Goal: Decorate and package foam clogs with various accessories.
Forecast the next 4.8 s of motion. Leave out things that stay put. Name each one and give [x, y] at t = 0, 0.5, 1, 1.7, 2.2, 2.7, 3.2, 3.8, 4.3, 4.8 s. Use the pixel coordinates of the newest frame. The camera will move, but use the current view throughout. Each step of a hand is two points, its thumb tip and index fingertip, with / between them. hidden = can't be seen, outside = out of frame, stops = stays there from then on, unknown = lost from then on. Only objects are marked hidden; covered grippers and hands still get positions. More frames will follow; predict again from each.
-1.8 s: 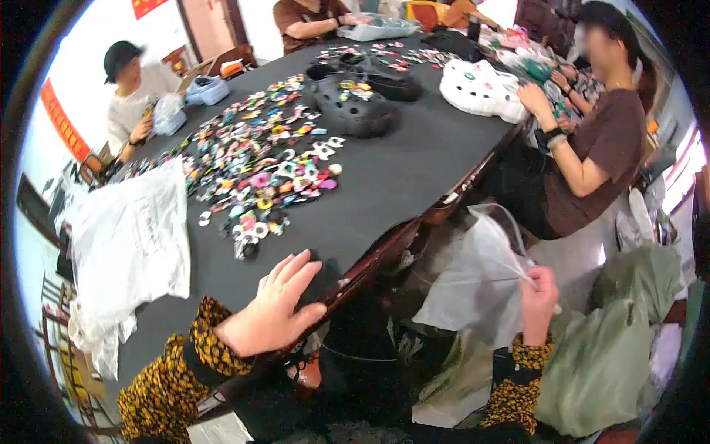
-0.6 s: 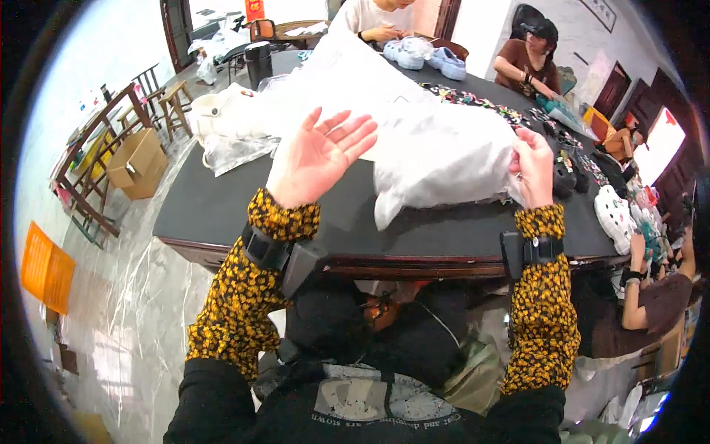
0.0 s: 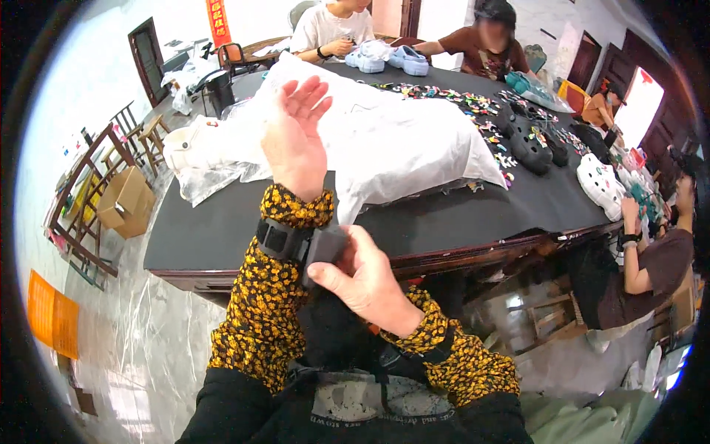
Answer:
translucent plastic shoe bag: [413, 150] [413, 150] [413, 150] [406, 118] [403, 101] [395, 166] [404, 171] [409, 184] [408, 189] [405, 190]
black clog with starfish charm: hidden hidden hidden hidden [378, 150] [372, 202] [398, 201] [381, 202] stops
black clog with flower and lollipop charms: hidden hidden hidden [382, 143] [395, 99] [387, 144] [399, 148] [416, 162] [413, 165] [410, 164]
left hand: [280, 90]/[299, 83] [390, 123]/[400, 109] [389, 195]/[381, 149] [337, 123]/[335, 132] [310, 26]/[311, 41] [323, 79]/[320, 86] [392, 205]/[400, 173] [438, 277]/[438, 254] [432, 274]/[430, 271] [429, 278]/[425, 275]
right hand: [310, 266]/[322, 232] [316, 251]/[317, 246] [448, 193]/[451, 174] [481, 125]/[470, 119] [499, 83]/[487, 84] [490, 128]/[472, 138] [451, 213]/[449, 198] [451, 246]/[448, 220] [470, 206]/[460, 214] [482, 190]/[482, 200]

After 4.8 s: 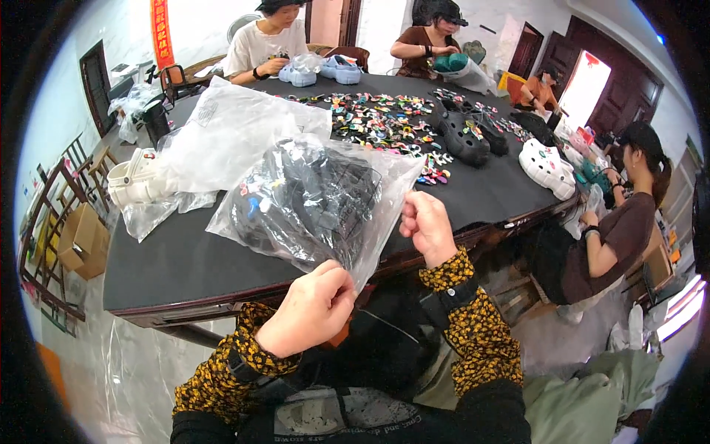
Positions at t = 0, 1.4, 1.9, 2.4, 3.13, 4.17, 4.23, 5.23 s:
translucent plastic shoe bag: [316, 205] [288, 199] [281, 199] [306, 201] [303, 180] [277, 165] [280, 164] [249, 135]
black clog with starfish charm: [291, 222] [272, 218] [268, 217] [299, 223] [296, 228] [394, 243] [397, 242] [378, 160]
black clog with flower and lollipop charms: [322, 178] [295, 172] [288, 167] [305, 171] [309, 139] [400, 165] [400, 164] [390, 93]
left hand: [350, 293]/[346, 291] [354, 275]/[346, 271] [327, 272]/[325, 264] [249, 222]/[247, 215] [207, 168]/[207, 162] [174, 120]/[182, 131] [176, 116]/[184, 127] [199, 76]/[197, 78]
right hand: [407, 193]/[409, 203] [342, 213]/[330, 189] [326, 189]/[319, 161] [326, 209]/[330, 192] [362, 207]/[359, 189] [443, 221]/[447, 213] [446, 221]/[450, 212] [437, 147]/[437, 138]

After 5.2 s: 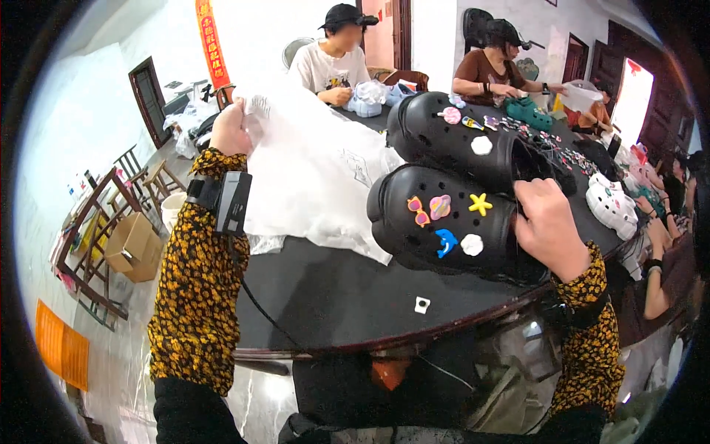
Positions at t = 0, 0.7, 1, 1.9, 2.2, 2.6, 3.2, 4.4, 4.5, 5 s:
translucent plastic shoe bag: [316, 178] [307, 158] [304, 172] [341, 190] stops
black clog with starfish charm: [460, 222] [366, 216] [357, 219] [345, 301] [304, 279] [301, 276] [303, 279] [403, 275] [379, 270] [380, 290]
black clog with flower and lollipop charms: [472, 142] [386, 177] [377, 182] [410, 218] [362, 235] [360, 259] [355, 257] [459, 259] [443, 257] [439, 262]
small white rectangular charm: [422, 305] [422, 305] [422, 305] [422, 305] [422, 305] [422, 305] hidden hidden [486, 263] [484, 263]
left hand: [256, 112]/[254, 113] [283, 184]/[282, 169] [271, 218]/[270, 207] [288, 243]/[304, 244] [244, 230]/[259, 224] [276, 247]/[271, 230] [331, 295]/[320, 278] [395, 276]/[393, 267] [394, 285]/[398, 269] [280, 208]/[261, 204]
right hand: [521, 210]/[523, 201] [400, 206]/[409, 199] [393, 208]/[399, 205] [382, 295]/[402, 280] [327, 299]/[349, 282] [432, 260]/[425, 257] [422, 299]/[426, 293] [497, 245]/[490, 243] [493, 245]/[487, 245] [489, 245]/[487, 244]

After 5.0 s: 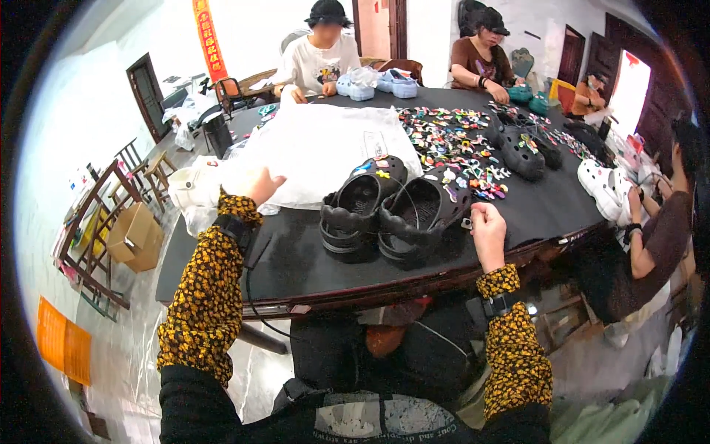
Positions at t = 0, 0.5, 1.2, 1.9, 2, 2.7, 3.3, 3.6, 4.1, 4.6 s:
translucent plastic shoe bag: [327, 147] [317, 136] stops
black clog with starfish charm: [361, 205] [361, 205] [361, 205] [357, 189] [362, 182] [398, 176] [372, 174] [357, 190] [349, 198] [349, 198]
black clog with flower and lollipop charms: [422, 214] [422, 214] [422, 214] [422, 214] [422, 214] [424, 213] [393, 230] [375, 242] [378, 232] [376, 238]
left hand: [277, 177]/[259, 175] [240, 148]/[241, 150] [292, 151]/[281, 163] [349, 188]/[338, 198] [351, 183]/[338, 193] [396, 194]/[375, 195] [352, 203]/[340, 198] [333, 216]/[329, 207] [372, 266]/[351, 250] [372, 278]/[356, 251]
right hand: [471, 207]/[469, 206] [469, 208]/[468, 206] [468, 207]/[466, 204] [465, 207]/[463, 204] [465, 207]/[464, 204] [467, 205]/[466, 203] [463, 214]/[462, 210] [456, 222]/[457, 218] [471, 218]/[468, 216] [478, 222]/[473, 217]

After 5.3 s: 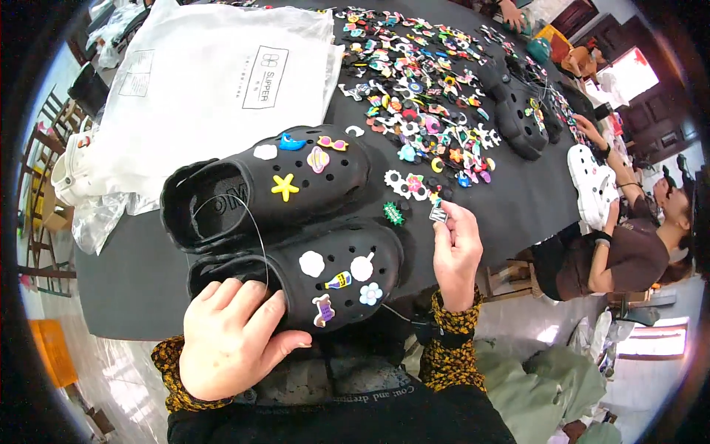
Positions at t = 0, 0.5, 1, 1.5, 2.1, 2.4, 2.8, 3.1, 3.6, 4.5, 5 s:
black clog with flower and lollipop charms: [305, 272] [305, 274] [305, 276] [305, 279] [302, 282] [301, 281] [301, 282] [299, 279] [302, 279] [294, 281] [291, 280]
small white rectangular charm: [438, 214] [444, 225] [374, 230] [346, 245] [332, 258] [333, 257] [330, 258] [328, 256] [332, 256] [328, 257] [323, 248]
left hand: [303, 342]/[280, 301] [308, 345]/[278, 304] [306, 343]/[277, 304] [308, 343]/[279, 303] [303, 340]/[282, 310] [303, 340]/[284, 323] [300, 343]/[285, 330] [302, 343]/[282, 328] [299, 334]/[283, 326] [296, 336]/[277, 329] [293, 331]/[274, 326]
right hand: [441, 225]/[444, 206] [449, 227]/[451, 217] [389, 237]/[388, 226] [362, 255]/[358, 242] [360, 281]/[345, 259] [364, 288]/[341, 260] [355, 307]/[345, 270] [353, 306]/[347, 274] [354, 274]/[344, 260] [351, 279]/[340, 261] [344, 272]/[336, 260]

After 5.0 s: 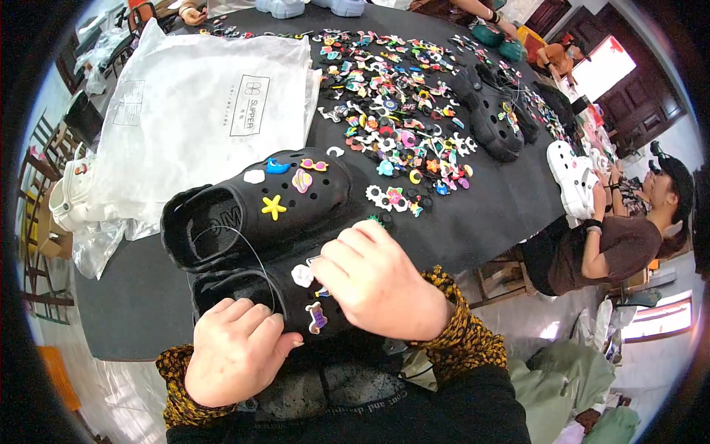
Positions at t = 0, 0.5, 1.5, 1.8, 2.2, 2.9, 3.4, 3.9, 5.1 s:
black clog with flower and lollipop charms: [286, 294] [294, 290] [294, 286] [306, 279] [296, 280] [300, 288] stops
white flower-shaped charm: [374, 193] [374, 193] [374, 193] [370, 190] [364, 184] [349, 171] [301, 187] [299, 186] [290, 206]
left hand: [291, 341]/[273, 336] [292, 339]/[273, 334] [290, 336]/[271, 332] [292, 338]/[268, 336] [287, 333]/[267, 336] [256, 302]/[249, 286] [259, 240]/[232, 234] [265, 230]/[239, 228] [259, 240]/[235, 235]
right hand: [334, 282]/[325, 271] [417, 176]/[415, 171] [391, 212]/[387, 203] [376, 210]/[375, 193] [380, 202]/[380, 197] [356, 166]/[343, 161] [307, 178]/[298, 171] [317, 192]/[316, 187] [314, 214]/[307, 206]

